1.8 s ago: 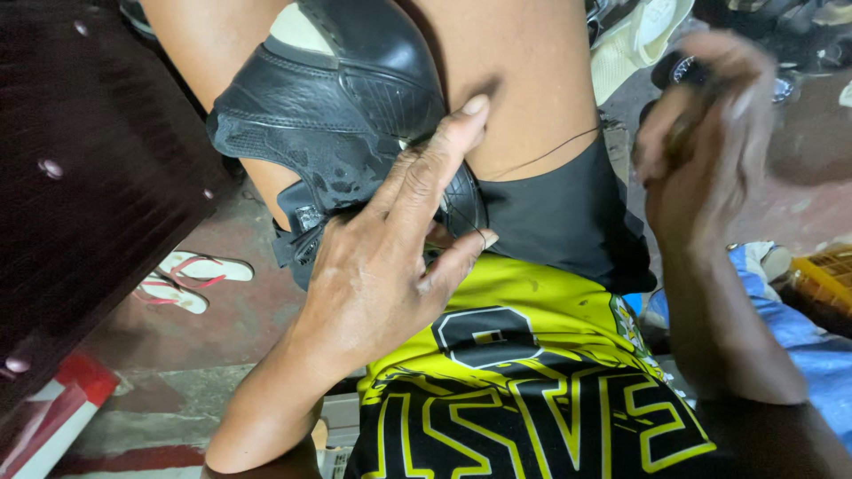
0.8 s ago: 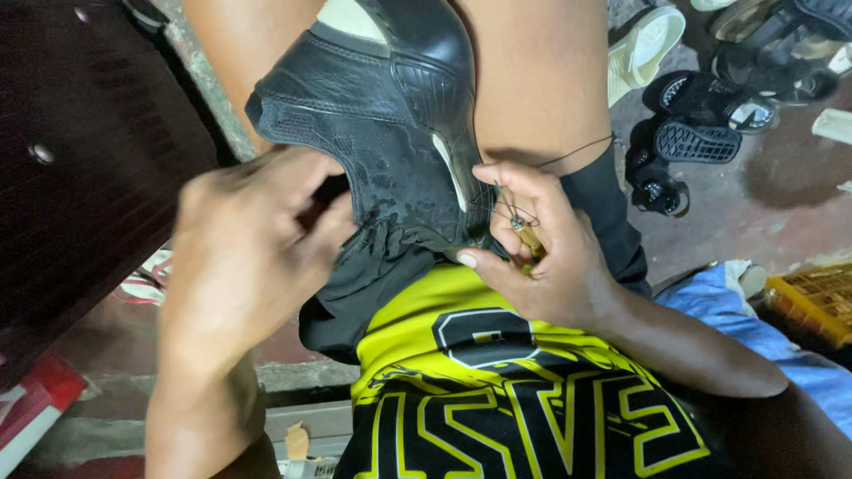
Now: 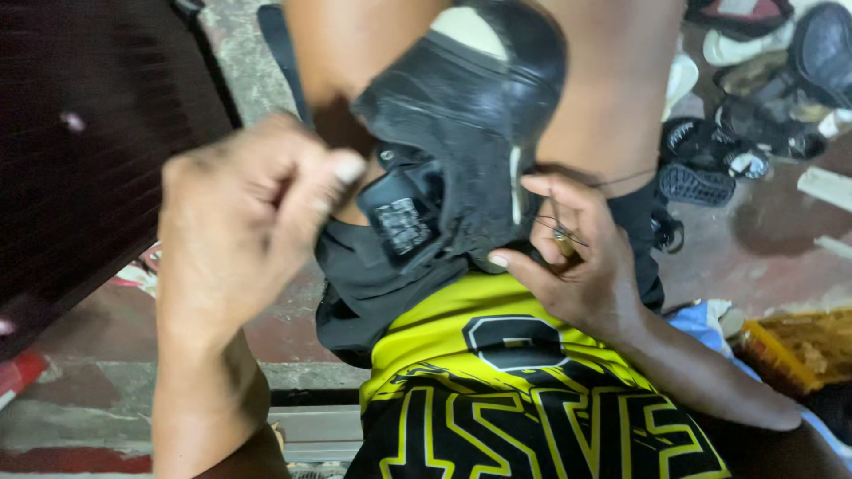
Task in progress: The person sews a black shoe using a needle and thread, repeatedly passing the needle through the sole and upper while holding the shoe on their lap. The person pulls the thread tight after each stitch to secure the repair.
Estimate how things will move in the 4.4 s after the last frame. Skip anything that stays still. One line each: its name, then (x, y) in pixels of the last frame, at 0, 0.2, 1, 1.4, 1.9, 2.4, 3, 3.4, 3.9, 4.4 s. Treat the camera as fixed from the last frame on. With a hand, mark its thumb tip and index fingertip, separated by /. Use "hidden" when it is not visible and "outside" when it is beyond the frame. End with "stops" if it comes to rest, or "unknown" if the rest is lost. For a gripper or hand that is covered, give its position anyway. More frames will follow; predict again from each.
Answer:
black sneaker: (459, 133) (483, 126) (500, 120) (503, 119) (504, 115) (509, 118) (520, 115) (517, 119) (490, 118) (443, 126)
stitching awl with yellow handle: (563, 239) (573, 230) (588, 218) (585, 219) (576, 228) (587, 220) (589, 215) (587, 214) (574, 217) (547, 227)
thin black thread: (615, 181) (620, 177) (627, 176) (613, 175) (626, 174) (593, 189) (622, 177) (606, 184) (292, 170) (332, 156)
left hand: (347, 173)/(317, 193) (346, 156)/(341, 148) (414, 151)/(390, 154) (430, 178)/(433, 165) (479, 189)/(471, 182) (374, 138)/(338, 153) (402, 148)/(395, 144) (337, 130)/(343, 128) (338, 184)/(237, 183) (191, 98)/(161, 92)
right hand: (498, 255)/(533, 181) (511, 249)/(547, 175) (527, 234)/(566, 160) (522, 236)/(560, 161) (514, 242)/(552, 169) (526, 236)/(564, 160) (529, 230)/(571, 153) (526, 231)/(566, 155) (510, 235)/(550, 159) (482, 246)/(514, 168)

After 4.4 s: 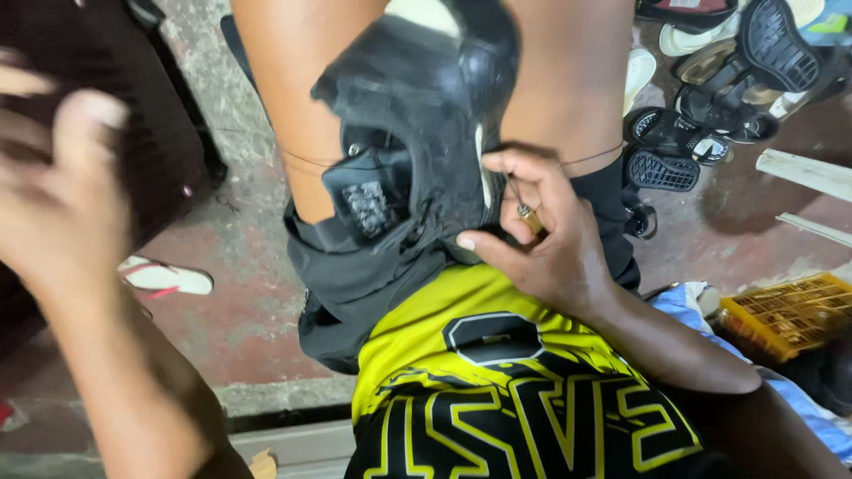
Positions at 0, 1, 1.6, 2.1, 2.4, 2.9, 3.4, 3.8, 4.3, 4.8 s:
black sneaker: (419, 122) (425, 126) (446, 127) (446, 127) (446, 127) (446, 127) (427, 128) (410, 134) (386, 139) (396, 145)
stitching awl with yellow handle: (528, 217) (521, 220) (608, 187) (631, 177) (636, 175) (619, 178) (588, 215) (647, 191) (613, 182) (601, 160)
thin black thread: (309, 160) (600, 168) (341, 157) (333, 148) (358, 145) (448, 186) (519, 218) (600, 206) (531, 241) (532, 206)
left hand: (158, 107)/(125, 102) (376, 200)/(373, 196) (310, 164)/(300, 136) (301, 143)/(284, 123) (334, 149)/(319, 143) (326, 162)/(348, 145) (382, 210)/(364, 201) (378, 238)/(353, 222) (372, 264)/(362, 190) (371, 248)/(373, 227)
right hand: (466, 241)/(492, 161) (509, 247)/(521, 216) (570, 211)/(572, 193) (591, 195)/(588, 178) (593, 187)/(590, 175) (578, 202)/(573, 178) (551, 228)/(557, 220) (637, 191)/(620, 208) (602, 195)/(599, 217) (569, 177)/(582, 211)

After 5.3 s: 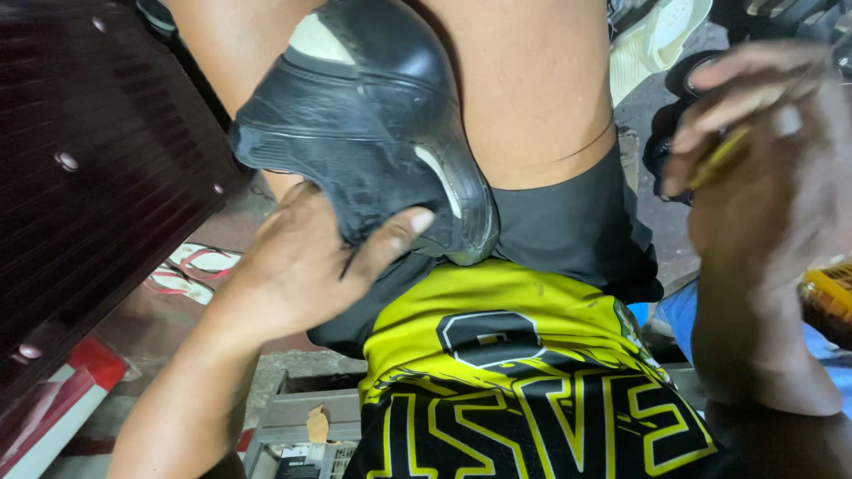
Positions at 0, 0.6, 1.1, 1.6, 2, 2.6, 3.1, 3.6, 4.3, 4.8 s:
black sneaker: (366, 130) (343, 155) (294, 159) (306, 155) (326, 136) (365, 117) (350, 111) (427, 107) (403, 111) (396, 112)
stitching awl with yellow handle: (722, 153) (480, 227) (472, 235) (453, 206) (458, 196) (464, 177) (485, 178) (506, 179) (516, 183) (491, 186)
thin black thread: (579, 149) (579, 149) (579, 149) (579, 149) (579, 149) (579, 149) (579, 149) (579, 149) (282, 147) (262, 155)
left hand: (414, 239)/(387, 218) (383, 238)/(379, 213) (338, 231)/(335, 190) (372, 225)/(368, 195) (395, 221)/(387, 194) (422, 197)/(411, 197) (411, 188)/(402, 185) (113, 182)/(118, 181) (397, 190)/(388, 179) (375, 190)/(377, 184)
right hand: (779, 122)/(709, 121) (526, 237)/(494, 211) (520, 233)/(483, 215) (511, 227)/(469, 195) (514, 224)/(476, 186) (512, 202)/(480, 177) (482, 200)/(458, 178) (516, 186)/(521, 180) (513, 188)/(521, 180) (500, 197)/(501, 184)

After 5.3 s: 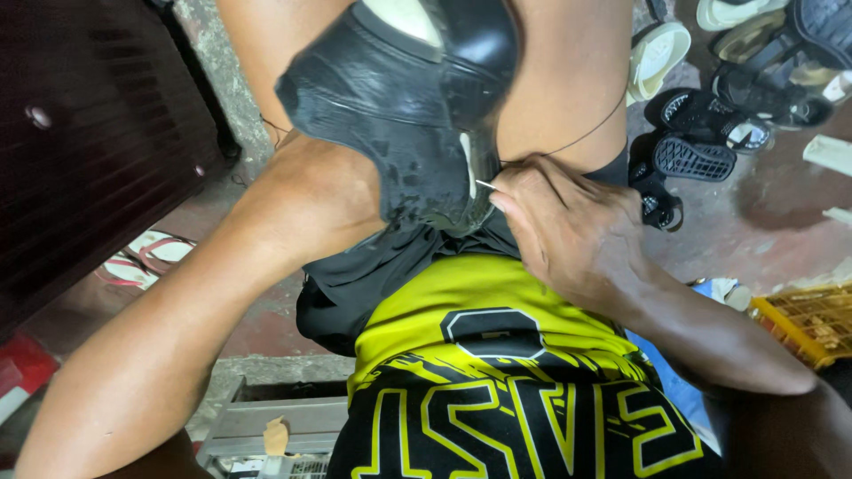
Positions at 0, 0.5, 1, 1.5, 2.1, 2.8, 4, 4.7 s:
black sneaker: (406, 106) (423, 93) (427, 77) (426, 82) (420, 86) (385, 98) (371, 99) (371, 91)
stitching awl with yellow handle: (489, 185) (487, 174) (505, 159) (504, 166) (518, 171) (544, 174) hidden hidden
thin black thread: (586, 134) (589, 109) (599, 92) (596, 96) (517, 150) (516, 156) (577, 111) (545, 131)
left hand: (376, 201)/(371, 191) (390, 193)/(371, 181) (396, 175)/(387, 166) (393, 185)/(378, 176) (395, 177)/(378, 174) (493, 240)/(488, 223) (487, 234)/(496, 119) (496, 245)/(460, 97)
right hand: (498, 198)/(506, 188) (519, 184)/(519, 175) (537, 178)/(558, 158) (550, 180)/(530, 168) (529, 187)/(568, 156) (550, 186)/(585, 166) (502, 231)/(506, 211) outside

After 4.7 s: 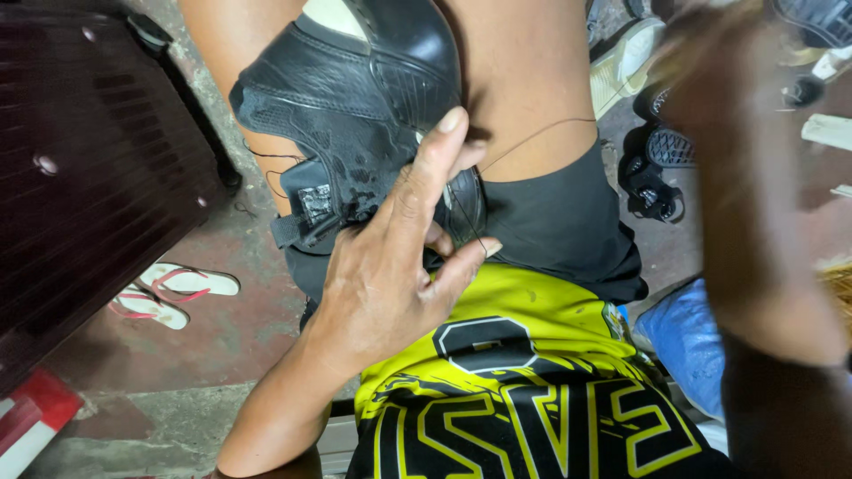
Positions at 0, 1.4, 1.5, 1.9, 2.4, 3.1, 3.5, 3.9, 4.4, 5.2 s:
black sneaker: (353, 113) (384, 110) (384, 110) (382, 120) (380, 121) (399, 117) (399, 117) (399, 117) (426, 104) (373, 127)
stitching awl with yellow handle: hidden (512, 214) (510, 213) (504, 209) (511, 218) (516, 195) (571, 174) (600, 162) (557, 177) (532, 196)
thin black thread: (532, 136) (555, 135) (552, 136) (233, 175) (553, 140) (489, 196) (312, 152) (308, 141) (501, 182) (477, 202)
left hand: (490, 252)/(439, 112) (367, 211)/(350, 193) (371, 194)/(325, 201) (123, 175)/(106, 215) (353, 218)/(328, 218) (264, 171)/(239, 214) (305, 160)/(286, 131) (237, 119)/(224, 124) (400, 195)/(377, 176) (353, 247)/(316, 237)
right hand: outside (447, 234)/(474, 161) (444, 230)/(471, 162) (442, 229)/(469, 161) (504, 262)/(505, 154) (513, 208)/(525, 196) (541, 188)/(552, 172) (558, 170)/(568, 159) (537, 189)/(531, 176) (515, 202)/(518, 193)

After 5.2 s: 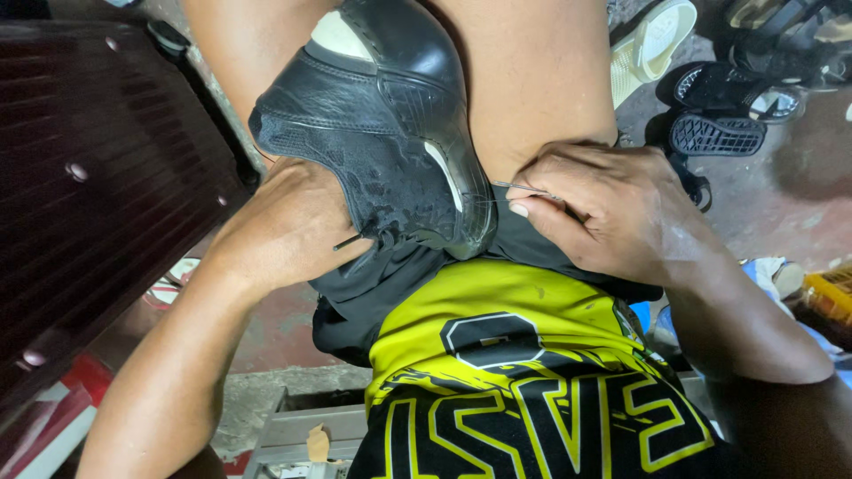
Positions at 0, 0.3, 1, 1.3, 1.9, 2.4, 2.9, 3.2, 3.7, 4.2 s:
black sneaker: (379, 126) (377, 126) (375, 127) (371, 136) (379, 144) (355, 132) (343, 142) (346, 141) (358, 132) (368, 126)
stitching awl with yellow handle: (539, 193) (538, 198) (565, 209) (495, 185) (731, 130) (574, 175) (484, 212) (470, 201) (469, 194) (468, 182)
thin black thread: (486, 198) (489, 201) (572, 96) (577, 151) (590, 172) stops
left hand: (365, 244)/(328, 235) (371, 237)/(367, 192) (377, 252)/(378, 209) (376, 268)/(380, 216) (366, 302)/(329, 261) (382, 224)/(384, 203) (385, 232)/(385, 207) (394, 227)/(397, 204) (405, 223)/(406, 201) (423, 205)/(420, 194)
right hand: (523, 200)/(526, 190) (535, 217)/(541, 202) (563, 171)/(550, 194) (474, 207)/(486, 222) (760, 97)/(674, 109) (575, 183)/(578, 158) (530, 219)/(507, 197) (519, 216)/(486, 188) (518, 217)/(487, 181) (525, 222)/(492, 186)

